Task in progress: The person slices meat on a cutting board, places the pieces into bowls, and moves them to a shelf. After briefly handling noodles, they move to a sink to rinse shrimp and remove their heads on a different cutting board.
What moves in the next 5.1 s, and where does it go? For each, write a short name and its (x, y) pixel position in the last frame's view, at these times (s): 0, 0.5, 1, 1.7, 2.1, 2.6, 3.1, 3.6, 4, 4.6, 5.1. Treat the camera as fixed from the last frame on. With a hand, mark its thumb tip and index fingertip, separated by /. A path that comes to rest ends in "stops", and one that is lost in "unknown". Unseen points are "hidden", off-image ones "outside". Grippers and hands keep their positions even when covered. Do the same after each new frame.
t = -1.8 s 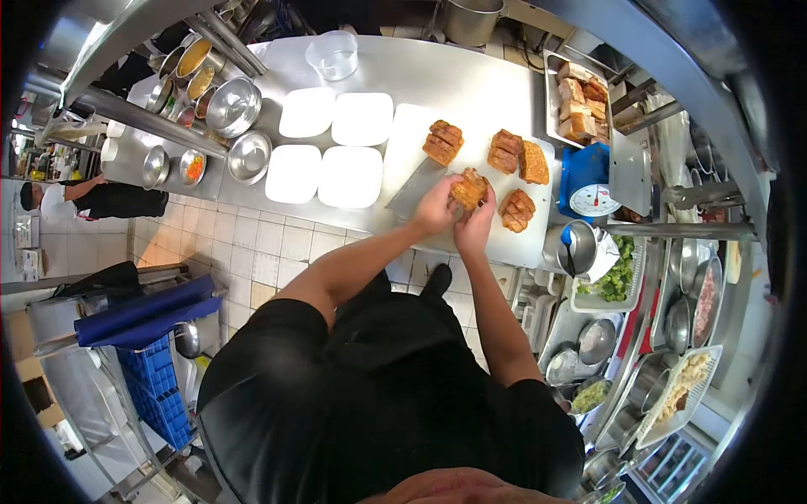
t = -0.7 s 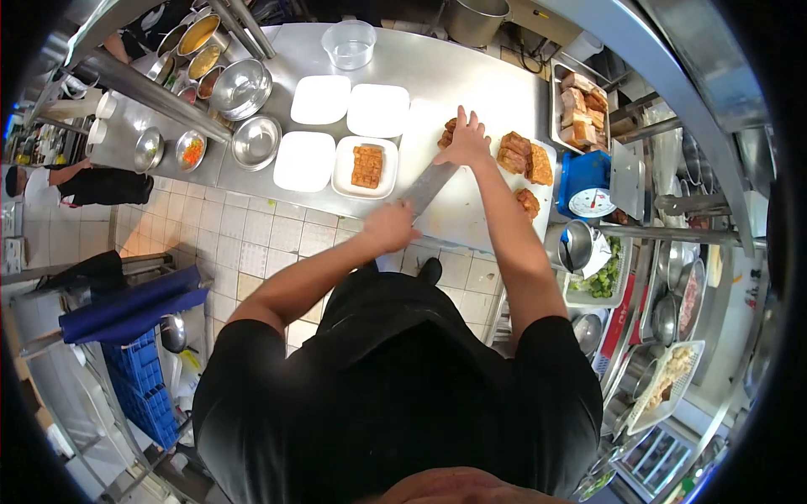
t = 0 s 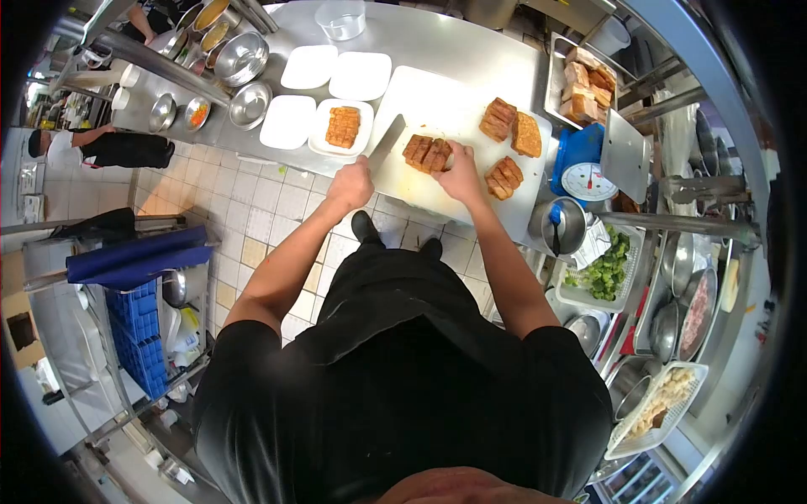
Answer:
cleaver with reddish-brown handle: (383, 146) (441, 157) (447, 152) (444, 161) (421, 183) (430, 164) (406, 146) (436, 140) (420, 156) (417, 155) (447, 173)
left hand: (367, 175)/(362, 168) (409, 191)/(407, 180) (416, 178)/(413, 167) (415, 196)/(414, 188) (388, 214)/(389, 205) (401, 199)/(401, 186) (379, 176)/(372, 166) (403, 171)/(402, 159) (388, 182)/(390, 173) (385, 180)/(389, 170) (425, 200)/(420, 193)
right hand: (433, 174)/(449, 143) (434, 183)/(456, 158) (435, 183)/(458, 158) (438, 183)/(457, 160) (435, 186)/(457, 162) (430, 178)/(445, 159) (419, 171)/(433, 150) (421, 173)/(432, 154) (422, 172)/(435, 152) (420, 176)/(441, 143) (438, 195)/(472, 179)

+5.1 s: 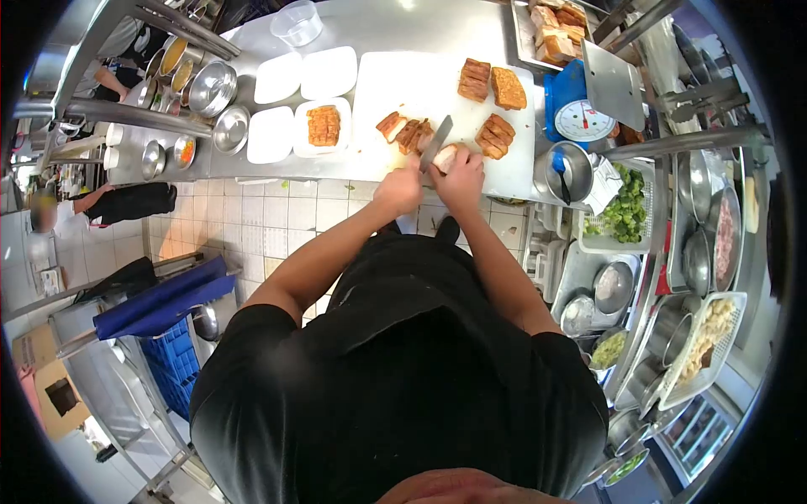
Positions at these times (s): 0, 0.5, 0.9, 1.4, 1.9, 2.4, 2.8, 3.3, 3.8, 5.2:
cleaver with reddish-brown handle: (434, 145) (428, 154) (434, 140) (448, 136) (437, 129) (438, 130) (417, 129) (364, 122) (402, 140) (394, 142)
left hand: (419, 177)/(413, 172) (404, 183)/(399, 178) (403, 179)/(403, 167) (419, 163)/(419, 153) (413, 164)/(409, 153) (411, 163)/(411, 150) (399, 159)/(391, 155) (356, 155)/(347, 153) (383, 163)/(377, 159) (369, 181)/(367, 174)
right hand: (432, 170)/(462, 146) (438, 173)/(471, 152) (438, 173)/(447, 151) (439, 175)/(449, 157) (440, 157)/(446, 152) (438, 149)/(436, 145) (440, 162)/(438, 146) (411, 153)/(430, 116) (396, 184)/(407, 151) (410, 173)/(412, 149)

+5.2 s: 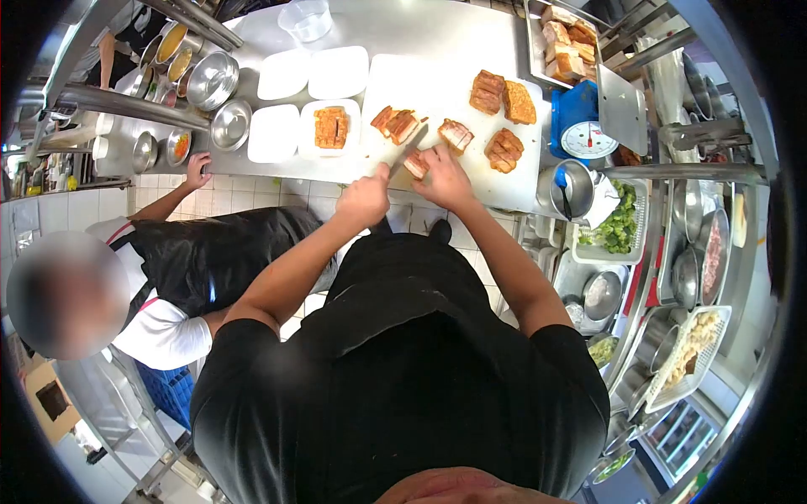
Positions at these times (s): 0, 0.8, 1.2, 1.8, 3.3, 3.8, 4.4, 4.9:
roast pork belly block: (416, 154) (413, 151) (409, 142) (405, 139) (406, 149) stops
cleaver with reddish-brown handle: (407, 151) (426, 156) (404, 149) (367, 170) (359, 147) (396, 162) (415, 157) (394, 149)
left hand: (380, 189)/(378, 182) (400, 197)/(400, 185) (387, 179)/(379, 172) (366, 198)/(358, 193) (351, 175)/(343, 176) (371, 197)/(373, 186) (389, 193)/(388, 185) (371, 182)/(370, 172)
right hand: (420, 182)/(424, 158) (419, 185)/(427, 169) (415, 151)/(418, 148) (432, 169)/(401, 150) (407, 147)/(419, 130) (408, 175)/(414, 156) (411, 181)/(418, 165) (402, 160)/(410, 149)

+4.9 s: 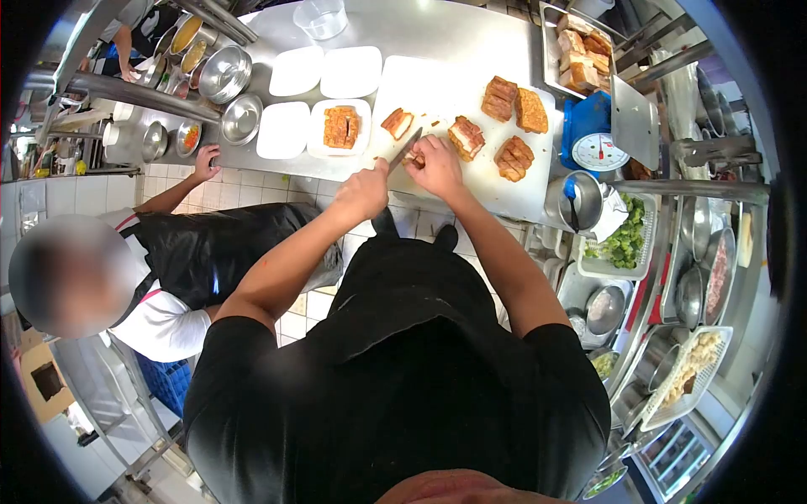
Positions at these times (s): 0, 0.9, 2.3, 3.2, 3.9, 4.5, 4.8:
roast pork belly block: (415, 155) (420, 161) (410, 137) (406, 138) (408, 132) (423, 132) (424, 131)
cleaver with reddish-brown handle: (403, 151) (359, 158) (410, 114) (391, 125) (394, 96) (399, 102) (399, 102)
left hand: (378, 184)/(377, 174) (353, 191)/(343, 190) (394, 151)/(390, 142) (373, 160)/(371, 149) (387, 145)/(381, 119) (404, 128)/(407, 113) (408, 129)/(417, 114)
right hand: (411, 163)/(419, 152) (407, 168)/(414, 149) (413, 149)/(413, 131) (407, 122)/(408, 123) (413, 140)/(409, 118) (432, 137)/(433, 123) (430, 136)/(432, 124)

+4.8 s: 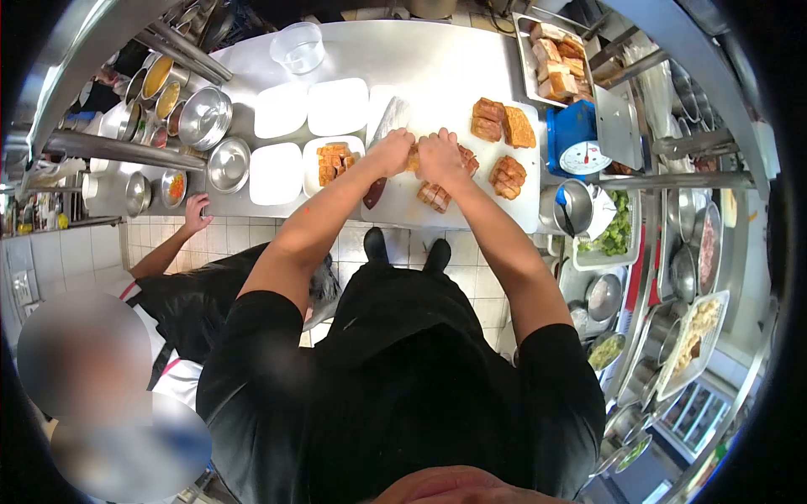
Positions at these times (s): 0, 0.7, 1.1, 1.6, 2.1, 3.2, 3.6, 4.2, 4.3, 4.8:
roast pork belly block: (419, 161) (439, 195) (448, 185) (462, 159) (461, 161) (271, 175) (276, 174) (272, 181) (270, 181) (73, 413)
left hand: (402, 161)/(409, 145) (418, 192)/(441, 178) (430, 189)/(451, 165) (440, 173)/(457, 144) (442, 172)/(459, 141) (266, 185)/(264, 165) (276, 176)/(276, 164) (269, 162)/(271, 162) (268, 163)/(269, 166) (35, 199)/(41, 184)
right hand: (426, 166)/(426, 153) (440, 215)/(455, 185) (447, 203)/(463, 174) (460, 183)/(480, 151) (467, 186)/(479, 150) (277, 191)/(276, 150) (283, 188)/(284, 154) (283, 186)/(275, 150) (283, 185)/(273, 150) unknown

